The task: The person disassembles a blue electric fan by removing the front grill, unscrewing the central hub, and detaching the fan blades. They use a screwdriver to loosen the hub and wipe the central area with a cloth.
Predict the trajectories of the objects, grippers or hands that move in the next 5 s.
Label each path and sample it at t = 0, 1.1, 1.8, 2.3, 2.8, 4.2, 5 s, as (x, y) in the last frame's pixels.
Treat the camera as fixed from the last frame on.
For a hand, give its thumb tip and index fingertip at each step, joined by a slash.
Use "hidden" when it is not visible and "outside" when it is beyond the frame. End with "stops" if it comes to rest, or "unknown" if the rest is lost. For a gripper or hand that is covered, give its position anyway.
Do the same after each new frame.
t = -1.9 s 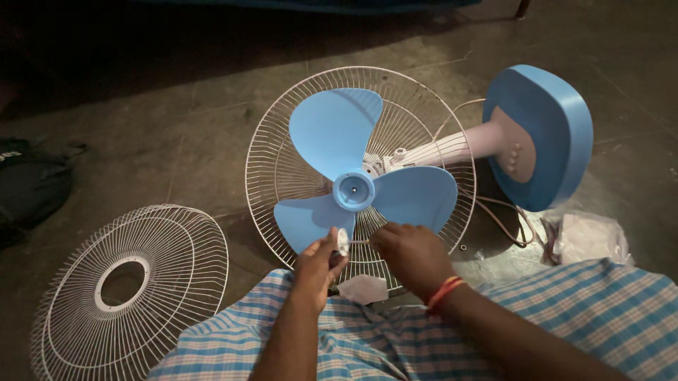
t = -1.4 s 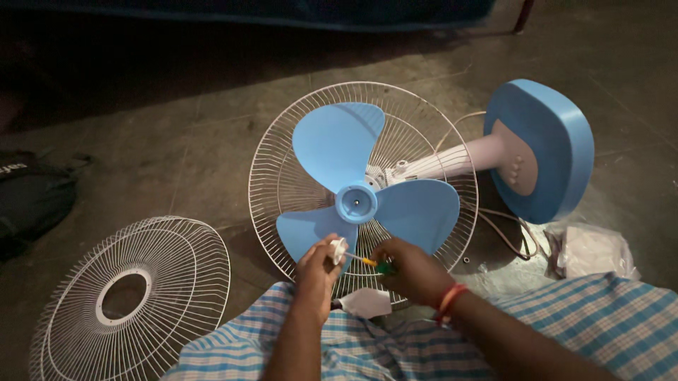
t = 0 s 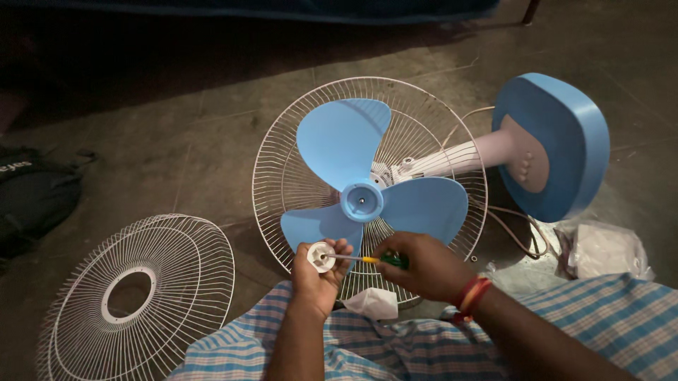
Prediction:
green-handled screwdriver: (376, 259) (391, 239) (373, 250) (363, 268) (379, 243) (366, 268) (363, 264)
left hand: (313, 244)/(330, 244) (306, 235)/(333, 249) (320, 237)/(334, 245) (330, 241)/(344, 252) (315, 236)/(328, 243) (306, 237)/(314, 244) (297, 236)/(314, 245)
right hand: (377, 270)/(378, 260) (394, 253)/(387, 237) (379, 268)/(371, 253) (371, 285)/(361, 267) (383, 259)/(376, 244) (371, 281)/(364, 268) (371, 282)/(362, 267)

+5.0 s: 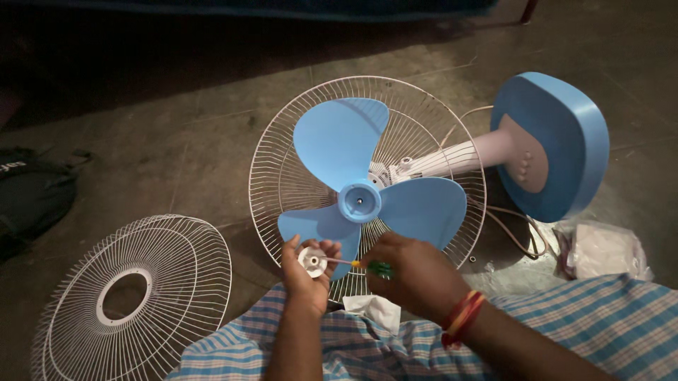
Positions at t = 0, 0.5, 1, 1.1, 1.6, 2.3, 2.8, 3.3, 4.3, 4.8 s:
white round plastic hub nut: (312, 261) (326, 267) (319, 262) (327, 264) (326, 265) (312, 254) (321, 259) (342, 267) (318, 265) (293, 260)
green-handled screwdriver: (364, 265) (372, 272) (367, 260) (367, 265) (373, 270) (364, 255) (353, 275) (375, 271) (347, 281) (360, 269)
left hand: (297, 236)/(314, 246) (311, 234)/(327, 253) (307, 235)/(329, 244) (315, 236)/(335, 246) (317, 235)/(334, 252) (303, 234)/(314, 236) (317, 238)/(324, 234) (346, 246)/(352, 255) (308, 231)/(310, 251) (260, 240)/(285, 248)
right hand: (372, 283)/(363, 267) (377, 278)/(373, 272) (370, 274)/(367, 262) (370, 278)/(368, 267) (377, 268)/(370, 268) (380, 267)/(364, 253) (366, 293)/(352, 273) (381, 289)/(368, 272) (356, 300)/(348, 280) (373, 265)/(362, 266)

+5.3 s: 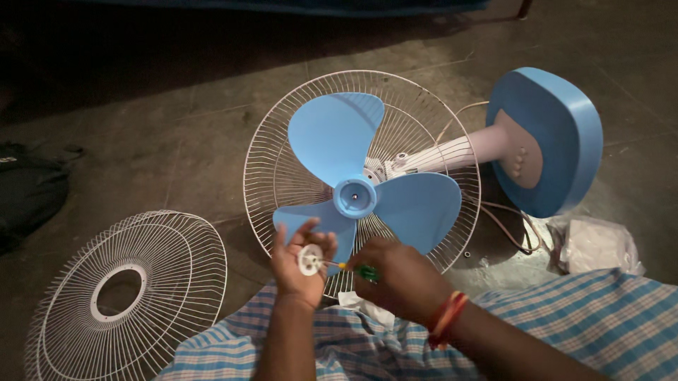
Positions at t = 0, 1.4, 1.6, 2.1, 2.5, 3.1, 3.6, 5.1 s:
white round plastic hub nut: (310, 259) (306, 246) (304, 250) (313, 250) (324, 254) (330, 248) (287, 250) (347, 263)
green-handled screwdriver: (352, 268) (364, 230) (363, 240) (355, 257) (355, 256) (370, 251) (441, 170) (472, 263)
small white cloth: (363, 307) (363, 307) (363, 307) (363, 307) (363, 307) (363, 307) (363, 307) (368, 254)
left hand: (279, 225)/(312, 222) (289, 232)/(306, 232) (274, 235)/(308, 236) (303, 231)/(314, 236) (323, 234)/(329, 242) (318, 237)/(334, 233) (274, 242)/(287, 237) (363, 256)/(367, 257)
right hand: (359, 282)/(351, 270) (382, 243)/(373, 228) (379, 250)/(372, 238) (367, 266)/(361, 251) (362, 272)/(356, 253) (375, 259)/(375, 250) (438, 183)/(445, 175) (371, 247)/(373, 239)

